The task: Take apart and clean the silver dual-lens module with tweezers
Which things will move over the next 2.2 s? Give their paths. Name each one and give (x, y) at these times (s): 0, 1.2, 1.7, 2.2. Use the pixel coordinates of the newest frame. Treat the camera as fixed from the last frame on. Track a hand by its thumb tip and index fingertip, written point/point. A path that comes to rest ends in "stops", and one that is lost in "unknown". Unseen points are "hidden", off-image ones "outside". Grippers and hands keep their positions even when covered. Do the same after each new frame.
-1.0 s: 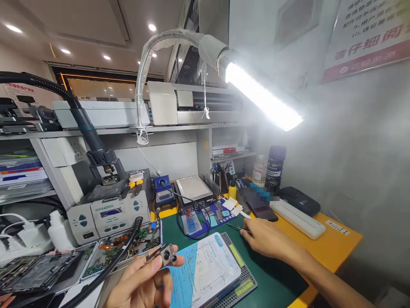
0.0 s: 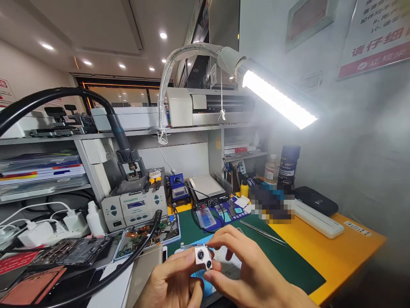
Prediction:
silver dual-lens camera module: (203, 257) (215, 264) stops
left hand: (199, 249)/(212, 257) (194, 263)/(197, 266) unknown
right hand: (211, 274)/(205, 255) (230, 282)/(220, 261) (259, 186)/(259, 182) (244, 189)/(245, 185)

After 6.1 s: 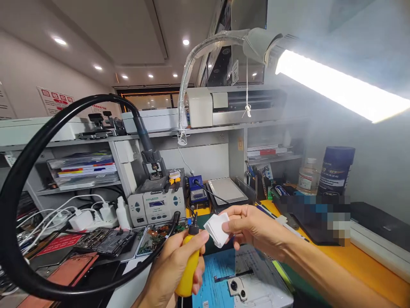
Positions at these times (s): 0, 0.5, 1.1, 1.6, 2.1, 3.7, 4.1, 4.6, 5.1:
yellow squeeze bottle with black nozzle: (189, 261) (190, 256) (192, 251) (192, 250) (193, 255) (197, 251) (196, 248) (199, 245) (207, 232)
white cleaning wipe: (217, 228) (215, 245) (215, 246) (217, 243) (218, 242) (226, 222) (227, 220) (226, 224) (228, 226)
left hand: (206, 228)/(205, 247) (212, 238)/(206, 249) (214, 247)/(208, 250) (213, 243)/(206, 236) (209, 246)/(207, 242) (212, 243)/(211, 244) (206, 243)/(207, 231) (200, 243)/(203, 227) (197, 237)/(200, 234)
right hand: (220, 226)/(219, 224) (214, 236)/(209, 240) (216, 244)/(207, 257) (216, 236)/(203, 241) (217, 236)/(205, 244) (226, 215)/(224, 229) (228, 214)/(225, 230) (225, 217)/(222, 232) (226, 216)/(222, 221)

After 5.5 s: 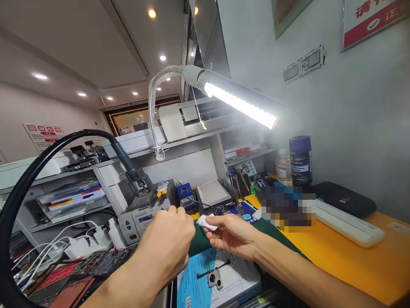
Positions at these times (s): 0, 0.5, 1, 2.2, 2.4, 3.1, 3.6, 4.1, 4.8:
yellow squeeze bottle with black nozzle: hidden hidden hidden hidden (190, 228) (179, 227) (192, 226) (238, 197) hidden
white cleaning wipe: (206, 222) (206, 223) (207, 223) (207, 222) (208, 221) (212, 211) (225, 194) (256, 168) (262, 167)
left hand: (178, 237)/(183, 232) (178, 236)/(182, 234) (178, 235)/(182, 234) (178, 235)/(182, 236) (180, 234)/(185, 236) (188, 213)/(185, 206) (195, 214)/(193, 210) (240, 181)/(237, 178) (257, 185)/(251, 183)

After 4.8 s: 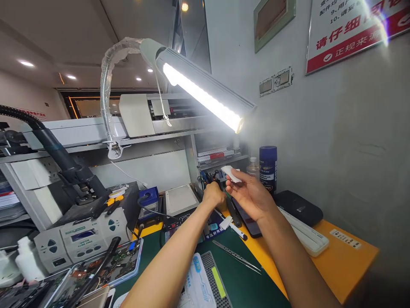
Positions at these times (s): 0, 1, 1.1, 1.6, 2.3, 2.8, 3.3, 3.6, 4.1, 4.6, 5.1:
white cleaning wipe: (231, 174) (171, 225) (163, 236) (155, 279) (156, 306) outside (171, 265) (172, 265) (169, 266) (161, 271) (157, 285)
left hand: (227, 192)/(222, 189) (149, 251)/(156, 246) (134, 271)/(143, 264) outside outside outside outside outside unknown
right hand: (233, 167)/(228, 165) (170, 221)/(168, 225) (161, 234)/(161, 240) (157, 286)/(155, 306) outside outside (170, 263)/(187, 283) (170, 261)/(187, 281) (168, 258)/(186, 281) (160, 268)/(171, 291) (151, 282)/outside

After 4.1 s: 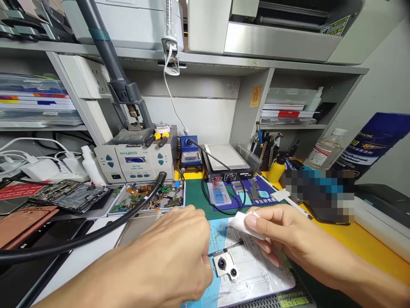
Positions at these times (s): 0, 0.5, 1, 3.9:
silver dual-lens camera module: (226, 266) (228, 266) (231, 264) (232, 257)
white cleaning wipe: (242, 223) (244, 229) (243, 244) (237, 240)
right hand: (246, 216)/(266, 247) (248, 227)/(257, 254) (243, 241)/(249, 271) (254, 257)/(233, 254)

